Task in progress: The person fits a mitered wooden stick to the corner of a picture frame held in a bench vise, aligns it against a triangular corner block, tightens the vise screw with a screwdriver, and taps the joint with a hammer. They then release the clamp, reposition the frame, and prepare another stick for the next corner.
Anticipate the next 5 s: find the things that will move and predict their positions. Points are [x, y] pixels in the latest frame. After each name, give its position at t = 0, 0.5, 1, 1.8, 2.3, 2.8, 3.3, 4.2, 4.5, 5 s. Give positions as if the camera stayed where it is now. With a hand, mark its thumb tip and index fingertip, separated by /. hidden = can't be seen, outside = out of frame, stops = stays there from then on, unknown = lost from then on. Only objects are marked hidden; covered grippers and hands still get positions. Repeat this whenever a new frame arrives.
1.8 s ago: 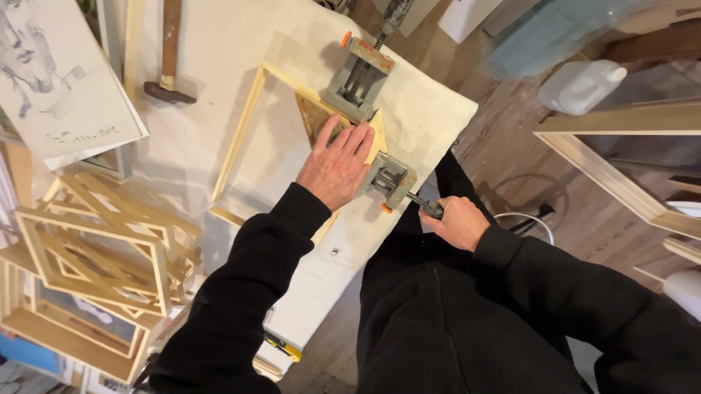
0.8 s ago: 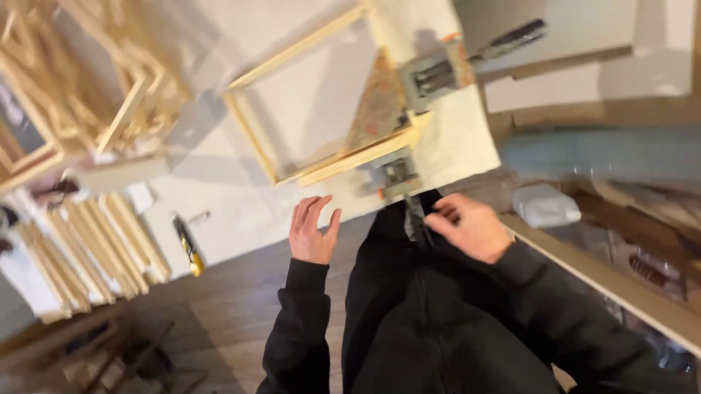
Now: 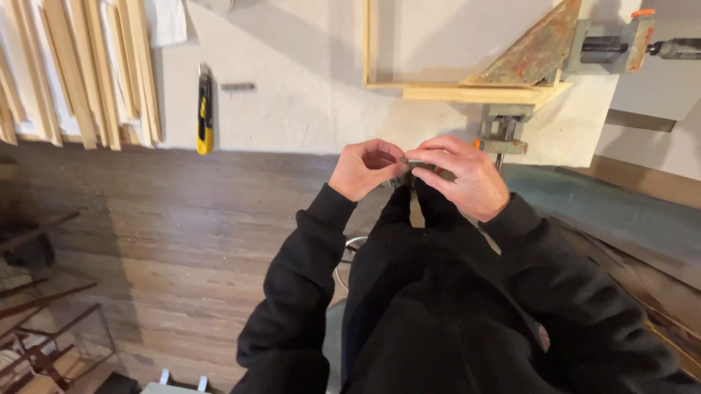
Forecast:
small metal nail strip piece: [403, 161] [430, 183] [432, 185] [439, 196] [448, 193] [422, 151] [402, 119] stops
tiny metal nail: hidden hidden hidden hidden [453, 194] [583, 110] [572, 83] hidden hidden hidden
left hand: [401, 168]/[401, 158] [423, 188]/[428, 179] [428, 187]/[433, 185] [434, 195]/[439, 194] [442, 189]/[448, 189] [406, 127]/[404, 128] [455, 122]/[458, 114] [576, 94]/[578, 87] stops
right hand: [419, 172]/[414, 152] [440, 190]/[438, 175] [443, 195]/[441, 182] [450, 201]/[452, 188] [462, 199]/[462, 187] [588, 117]/[590, 108] [585, 90]/[580, 84] outside outside outside

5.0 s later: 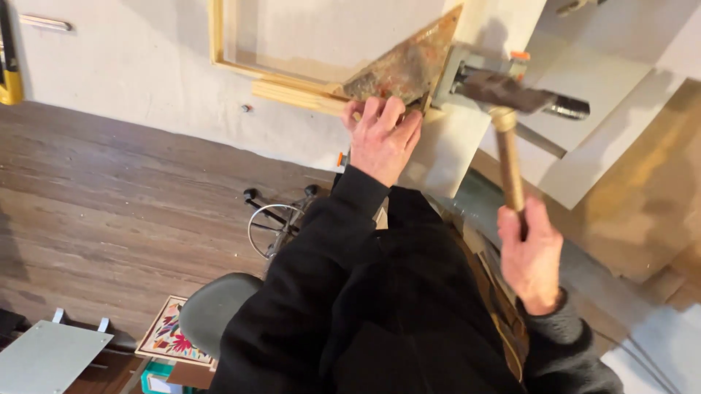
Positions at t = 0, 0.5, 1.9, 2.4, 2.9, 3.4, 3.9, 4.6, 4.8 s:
wooden-handled hammer: [508, 153] [473, 180] [459, 176] [454, 175] [484, 193] [467, 197] [470, 188] [457, 171] [486, 187]
left hand: [417, 128]/[416, 120] [415, 128]/[417, 123] [417, 127]/[417, 122] [417, 127]/[417, 120] [414, 124]/[413, 121] [409, 129]/[420, 63] stops
right hand: [510, 211]/[514, 197] [477, 236]/[488, 210] [469, 232]/[481, 205] [464, 231]/[477, 206] [479, 253]/[495, 226] [465, 258]/[472, 256] [464, 246]/[474, 251] [461, 232]/[473, 237] [466, 242]/[475, 241]

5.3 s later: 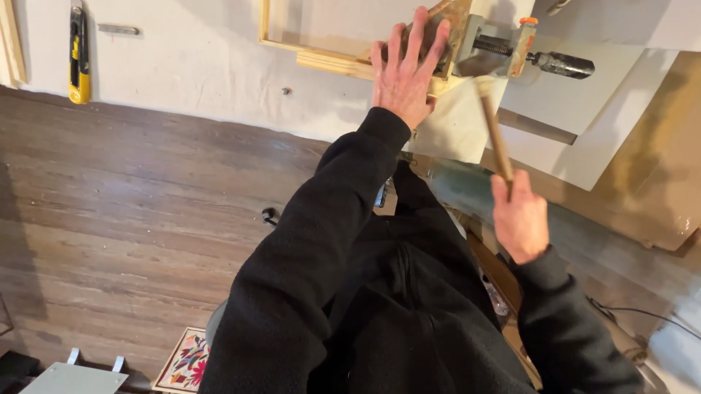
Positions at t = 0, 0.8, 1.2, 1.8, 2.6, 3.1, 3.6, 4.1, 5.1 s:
mottled triangular corner block: [434, 37] [434, 37] [434, 37] [434, 37] [434, 37] [434, 37] [434, 37] [434, 37] [467, 1]
wooden-handled hammer: [492, 126] [512, 114] outside hidden hidden hidden hidden hidden hidden
black vise screw handle: hidden hidden hidden [391, 160] [390, 172] [385, 182] [388, 178] [397, 168] [399, 166]
black vise screw handle: [565, 65] [565, 65] [565, 65] [557, 68] [565, 73] [570, 54] [565, 68] [570, 61] [604, 20]
left hand: [427, 100]/[444, 22] [430, 100]/[447, 22] [441, 118]/[419, 42] [405, 157]/[388, 175] [404, 180]/[390, 173] [372, 184]/[391, 191] [394, 184]/[380, 182] [387, 160]/[374, 152] [459, 45]/outside
right hand: [500, 181]/[507, 188] [520, 172]/[527, 175] outside [543, 87]/[555, 96] [578, 58]/[563, 95] [566, 64]/[571, 53] [577, 58]/[562, 75] [561, 74]/[599, 43] [580, 60]/[587, 57]

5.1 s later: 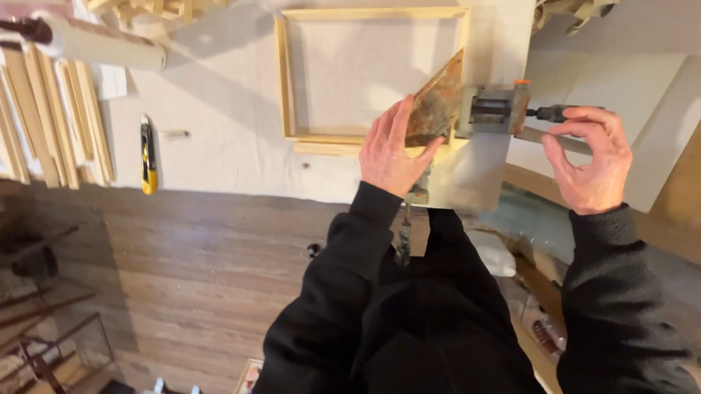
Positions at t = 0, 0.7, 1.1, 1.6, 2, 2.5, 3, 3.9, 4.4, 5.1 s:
rectangular wooden picture frame: [372, 74] [364, 81] [368, 74] [340, 27] [329, 41] [319, 52] [329, 55] [345, 61] [347, 59] [337, 37]
mottled triangular corner block: [435, 107] [342, 82] [342, 82] [342, 82] [342, 82] [342, 82] [342, 82] [404, 82] [412, 87] [407, 94]
black vise screw handle: [561, 113] [539, 84] stops
left hand: [437, 137]/[405, 90] [290, 144]/[274, 131] [267, 143]/[264, 133] outside unknown
right hand: [552, 139]/[558, 137] [459, 40]/[474, 26] [470, 19]/[472, 26] [442, 144]/[463, 135] [289, 174]/[301, 150] [247, 117]/[242, 101] [286, 146]/[282, 138] [437, 38]/[446, 30] [442, 40]/[448, 27] [419, 91]/[415, 52]

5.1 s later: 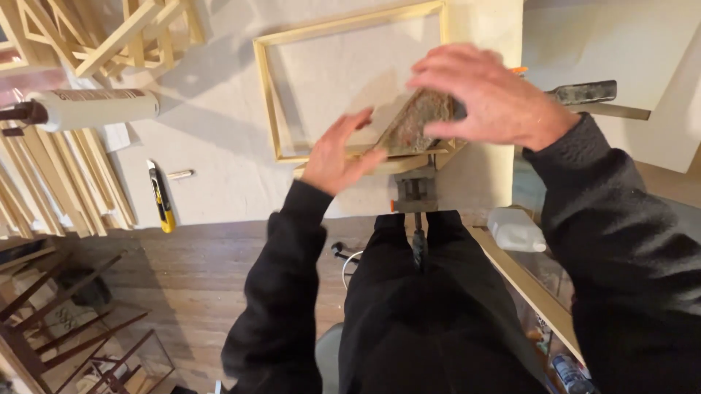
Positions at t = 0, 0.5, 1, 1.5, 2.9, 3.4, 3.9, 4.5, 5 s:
rectangular wooden picture frame: [356, 88] [356, 88] [356, 88] [356, 88] [356, 88] [356, 88] [356, 88] [356, 88] [341, 82]
mottled triangular corner block: [416, 124] [410, 129] [409, 131] [404, 126] [411, 102] stops
mitered wooden stick: [389, 165] [377, 164] [376, 164] [377, 163] [395, 159] [394, 159] [392, 158] [380, 149] [380, 149]
black vise screw handle: [419, 250] [419, 250] [419, 250] [419, 250] [405, 244] [404, 243] [403, 245] stops
left hand: [381, 145]/[369, 106] [349, 176]/[357, 146] [352, 179]/[357, 150] [348, 177]/[356, 164] [390, 175]/[390, 163] [390, 174]/[390, 162] [391, 173]/[390, 161] [402, 171]/[403, 157] [430, 179]/[441, 134]
right hand: [428, 120]/[418, 80] [429, 159]/[392, 121] [426, 157]/[390, 120] [416, 144]/[397, 114] [409, 252]/[409, 243] [413, 248]/[407, 243] [416, 246]/[397, 244] [420, 243]/[411, 243] [448, 4]/outside

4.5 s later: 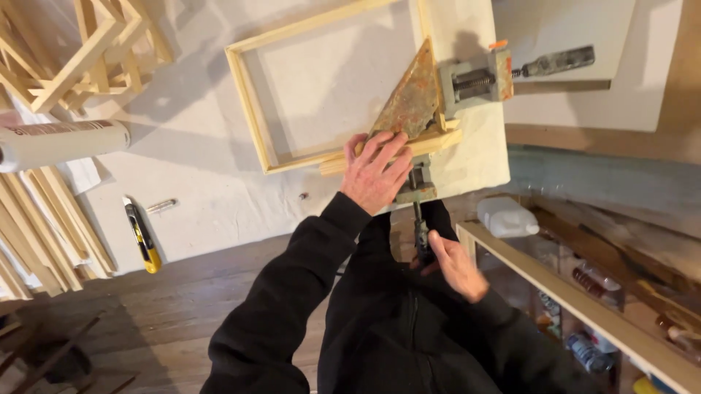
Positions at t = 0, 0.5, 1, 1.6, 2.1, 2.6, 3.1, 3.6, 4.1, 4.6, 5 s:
rectangular wooden picture frame: [340, 82] [337, 87] [335, 85] [333, 96] stops
black vise screw handle: [560, 60] [560, 60] [560, 60] [560, 60] [550, 61] [549, 64] [545, 62] [549, 66] [528, 70] [548, 57] [548, 57]
left hand: [408, 168]/[407, 153] [436, 171]/[441, 125] [432, 162]/[437, 122] [431, 161]/[438, 122] [431, 161]/[438, 123] [431, 160]/[438, 124] [429, 160]/[433, 126] [431, 161]/[435, 126] [432, 157]/[437, 125] [438, 152]/[438, 119] [432, 153]/[437, 120]
right hand: [434, 239]/[424, 242] [429, 1]/outside outside [547, 93]/[545, 58] [551, 80]/[551, 68] [553, 63]/[549, 78] [535, 53]/[533, 77] [547, 60]/[536, 61] [515, 78]/[533, 66] [546, 85]/[567, 71] [433, 244]/[415, 249]

